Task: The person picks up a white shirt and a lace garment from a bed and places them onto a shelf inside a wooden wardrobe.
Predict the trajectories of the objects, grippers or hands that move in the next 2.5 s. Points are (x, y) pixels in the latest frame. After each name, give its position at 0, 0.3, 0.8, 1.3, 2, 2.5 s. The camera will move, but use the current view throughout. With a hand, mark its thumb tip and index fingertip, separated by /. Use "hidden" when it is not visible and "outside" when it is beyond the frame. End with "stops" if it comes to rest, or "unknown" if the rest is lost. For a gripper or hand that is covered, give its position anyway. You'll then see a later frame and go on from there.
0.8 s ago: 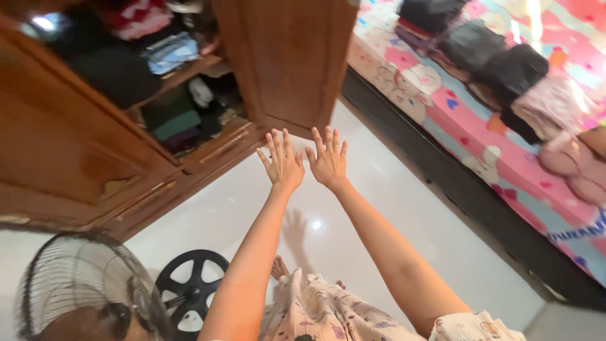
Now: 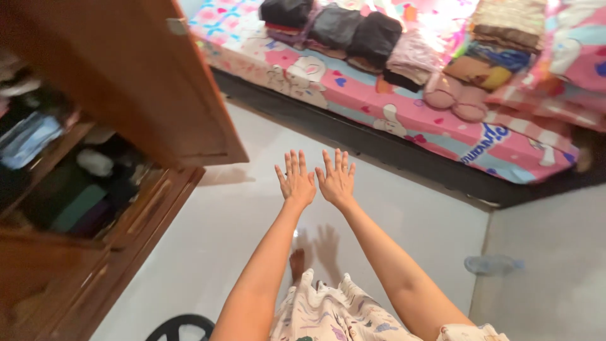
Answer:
left hand: (312, 171)/(299, 150) (317, 157)/(309, 135) (324, 124)/(321, 102) (340, 102)/(337, 79) (376, 80)/(373, 60) (392, 68)/(388, 49)
right hand: (316, 168)/(325, 149) (323, 159)/(334, 142) (330, 123)/(344, 111) (346, 100)/(361, 88) (383, 79)/(398, 68) (397, 68)/(411, 57)

